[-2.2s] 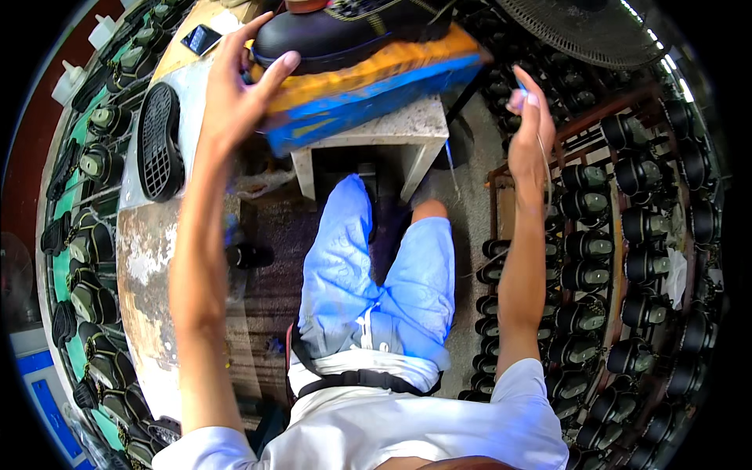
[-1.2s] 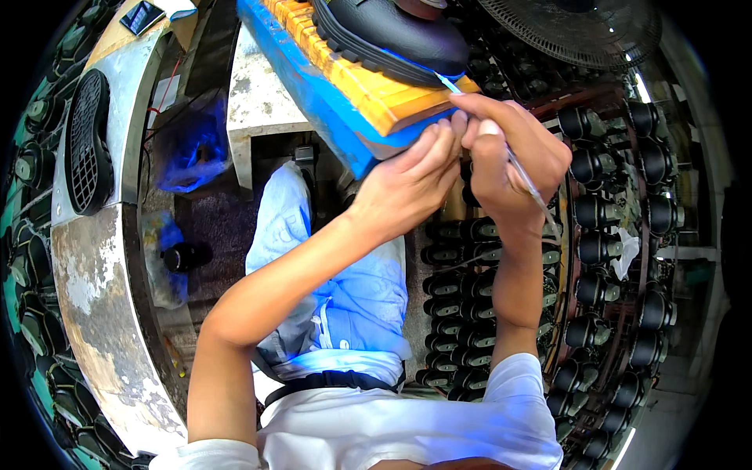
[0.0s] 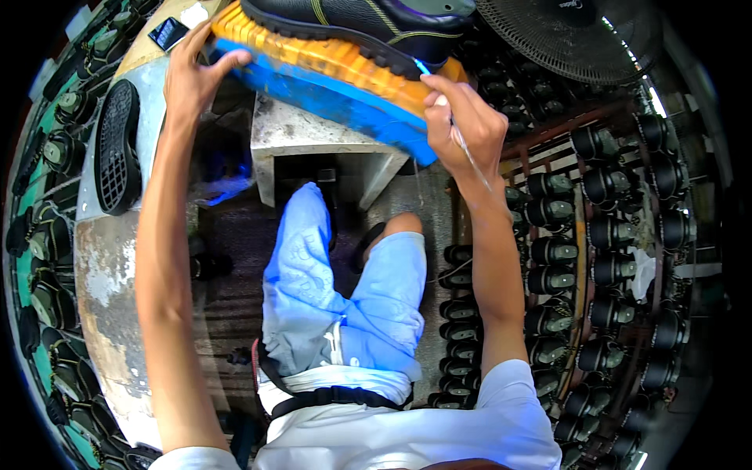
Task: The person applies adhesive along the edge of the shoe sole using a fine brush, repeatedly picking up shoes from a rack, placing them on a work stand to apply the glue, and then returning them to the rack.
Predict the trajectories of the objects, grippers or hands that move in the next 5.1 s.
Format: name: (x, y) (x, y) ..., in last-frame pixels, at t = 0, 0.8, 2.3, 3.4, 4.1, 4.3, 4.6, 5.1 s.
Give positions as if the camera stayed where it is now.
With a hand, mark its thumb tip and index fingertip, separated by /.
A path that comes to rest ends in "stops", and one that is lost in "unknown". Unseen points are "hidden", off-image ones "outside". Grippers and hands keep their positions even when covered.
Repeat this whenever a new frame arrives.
black shoe upper on green last: (364, 20) (366, 17) outside (673, 298) (671, 337) (671, 337) hidden hidden
black shoe upper on green last: hidden hidden hidden (649, 425) (669, 376) (635, 384) (537, 317) outside
black rubber sole: (347, 45) (364, 52) (360, 30) (366, 27) (366, 27) (366, 27) (366, 27) (358, 32)
orange and blue swivel work stand: (335, 85) (349, 84) (348, 77) stops
fine applicator pen with tube: (437, 94) (368, 65) (440, 41) hidden hidden hidden hidden (465, 52)
left hand: (245, 52)/(217, 20) (219, 75)/(222, 66) (311, 4)/outside (664, 313)/(689, 273) (656, 385)/(680, 361) (577, 415)/(622, 408) (521, 261)/(588, 266) (213, 55)/outside
right hand: (444, 100)/(430, 79) (372, 66)/(354, 50) (360, 68)/(411, 45) (648, 312)/(656, 280) (611, 387)/(627, 347) (594, 405)/(612, 375) (538, 342)/(523, 302) (407, 65)/(422, 41)

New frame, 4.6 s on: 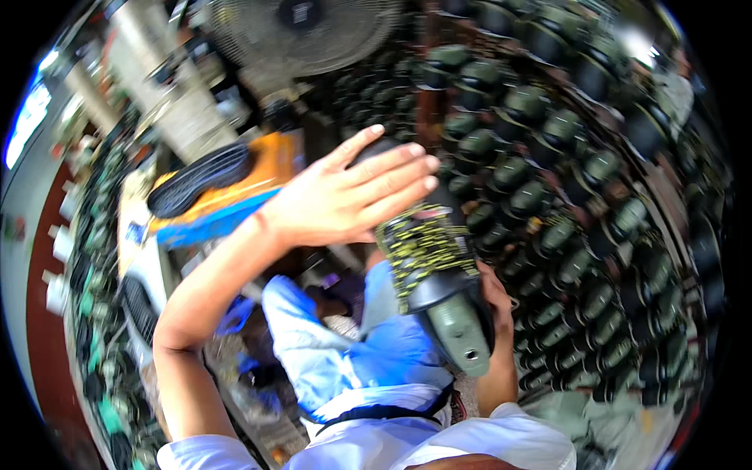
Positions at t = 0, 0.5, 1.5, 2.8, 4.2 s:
black shoe upper on green last: (429, 258) (154, 184) (194, 162) (195, 168) (236, 160)
black rubber sole: (200, 180) (217, 172) (217, 188) (217, 189) (241, 186)
orange and blue swivel work stand: (229, 197) (229, 197) (229, 197) (229, 197) (271, 200)
fine applicator pen with tube: hidden (276, 124) hidden hidden (253, 198)
left hand: (373, 229)/(427, 179) (156, 243)/(119, 223) (185, 197)/(168, 163) (161, 207)/(157, 182) (356, 200)/(349, 174)
right hand: (490, 275)/(458, 251) (246, 171)/(256, 141) (257, 168)/(258, 137) (252, 152)/(258, 133) (260, 207)/(245, 197)

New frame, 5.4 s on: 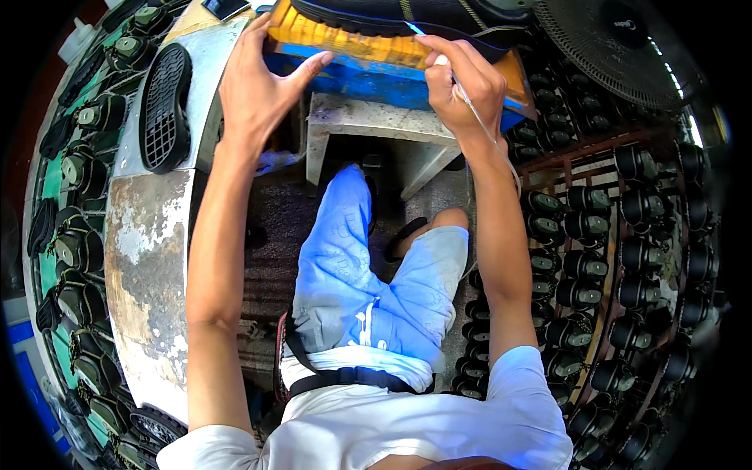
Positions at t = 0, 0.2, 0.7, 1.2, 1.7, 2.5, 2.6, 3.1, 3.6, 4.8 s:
black shoe upper on green last: (411, 14) (422, 15) (427, 20) (441, 10) (435, 17) (441, 4) outside (603, 92) (632, 396) hidden
black shoe upper on green last: hidden hidden hidden hidden hidden hidden hidden (642, 447) (642, 447) outside
black rubber sole: (394, 32) (412, 32) (403, 65) (438, 37) (429, 50) (467, 55) (483, 46) (481, 43) stops
orange and blue swivel work stand: (394, 68) (388, 68) (398, 93) (416, 67) (396, 76) (402, 71) stops
fine applicator pen with tube: (435, 53) (497, 79) (453, 99) (449, 53) (530, 105) (504, 61) (520, 54) hidden hidden hidden
left hand: (324, 56)/(272, 19) (319, 54)/(274, 14) (335, 126)/(333, 118) (292, 44)/(283, 34) (268, 15)/(277, 11) (389, 14)/outside (411, 10)/outside (569, 98)/(629, 29) (631, 430)/(663, 417) unknown
right hand: (439, 62)/(424, 43) (496, 84)/(489, 63) (465, 110)/(440, 79) (448, 58)/(437, 37) (532, 109)/(525, 87) (433, 78)/(468, 56) (443, 63)/(489, 48) (507, 73)/(505, 50) (603, 426)/(628, 386) unknown

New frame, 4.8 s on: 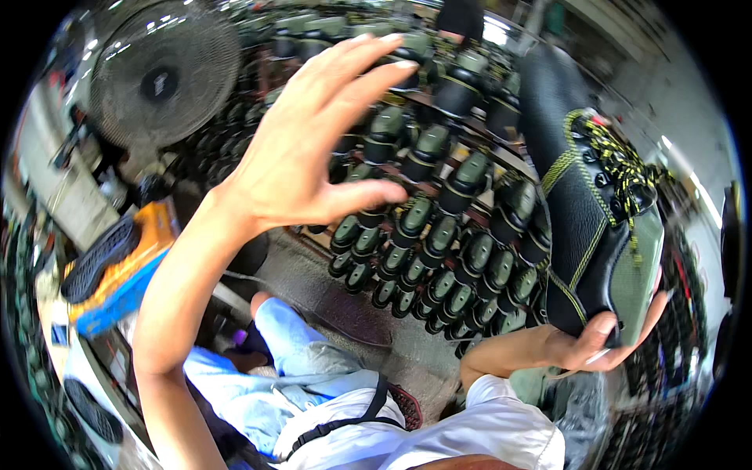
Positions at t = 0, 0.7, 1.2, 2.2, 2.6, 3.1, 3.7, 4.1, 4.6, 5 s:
black shoe upper on green last: (587, 200) (73, 288) (94, 248) (98, 244) (103, 239) (96, 250) (98, 249) (99, 274) (143, 226) (131, 244)
black rubber sole: (101, 258) (115, 245) (116, 266) (109, 268) (118, 260) (107, 270) (110, 270) (114, 291) (152, 253) (141, 267)
orange and blue swivel work stand: (123, 273) (123, 273) (123, 273) (123, 273) (123, 273) (123, 273) (123, 273) (141, 289) (166, 273) (158, 284)
fine applicator pen with tube: hidden (146, 178) (138, 197) hidden hidden hidden hidden (178, 209) (141, 275) (151, 264)
left hand: (394, 183)/(412, 65) (87, 355)/(50, 339) (81, 305)/(55, 268) (76, 298)/(64, 264) (90, 274)/(72, 264) (72, 298)/(62, 275) (72, 299)/(62, 278) (106, 316)/(80, 310) (224, 269)/(210, 246) (197, 286)/(186, 269)
right hand: (617, 312)/(662, 286) (134, 230)/(134, 189) (137, 245)/(133, 213) (141, 232)/(135, 208) (138, 231)/(131, 207) (131, 223)/(129, 205) (133, 225)/(132, 209) (180, 220)/(167, 207) (146, 274)/(134, 275) (155, 261)/(142, 264)

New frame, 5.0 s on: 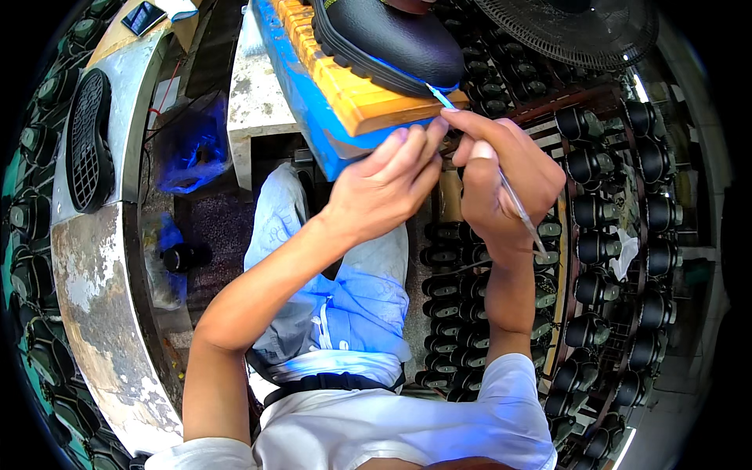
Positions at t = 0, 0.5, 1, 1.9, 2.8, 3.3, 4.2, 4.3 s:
black shoe upper on green last: (388, 35) (287, 19) outside outside outside outside outside outside
black rubber sole: (358, 65) (276, 56) (365, 18) (332, 29) (351, 17) (347, 31) (323, 20) (300, 7)
orange and blue swivel work stand: (341, 94) (299, 77) (315, 63) (334, 73) (327, 52) (325, 61) (340, 62) (340, 62)
fine applicator pen with tube: (468, 132) (323, 72) (334, 38) (423, 82) (375, 34) (467, 77) (434, 23) (438, 12)
left hand: (418, 176)/(431, 149) (201, 109)/(207, 98) outside (273, 48)/(252, 15) (186, 50)/(189, 40) (182, 22)/(191, 12) outside outside
right hand: (478, 139)/(453, 112) (338, 82)/(312, 64) (338, 40)/(320, 25) (430, 92)/(411, 66) (377, 43)/(367, 21) (474, 83)/(466, 64) (344, 44)/(394, 16) (357, 37)/(396, 7)

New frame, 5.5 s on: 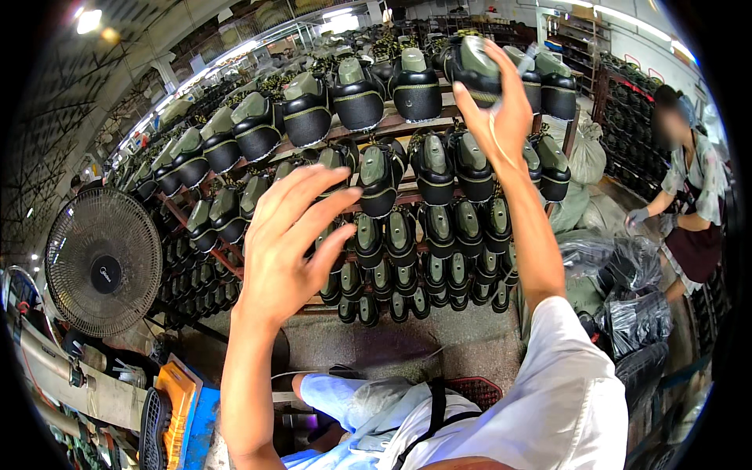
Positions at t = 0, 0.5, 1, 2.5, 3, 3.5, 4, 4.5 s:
fine applicator pen with tube: (525, 61) (396, 357) (313, 465) (134, 373) (301, 466) (232, 466) (297, 422) (288, 429)
left hand: (344, 231)/(352, 191) (293, 412)/(303, 389) outside (276, 454)/(280, 450) outside (216, 456)/(233, 466) (284, 433)/(290, 423) (290, 434)/(284, 433)
right hand: (462, 86)/(489, 51) (302, 389)/(286, 400) (309, 452)/(304, 457) (161, 381)/(157, 377) (317, 464)/(303, 464) (320, 407)/(313, 410) (318, 414)/(314, 412) (314, 408)/(305, 404)

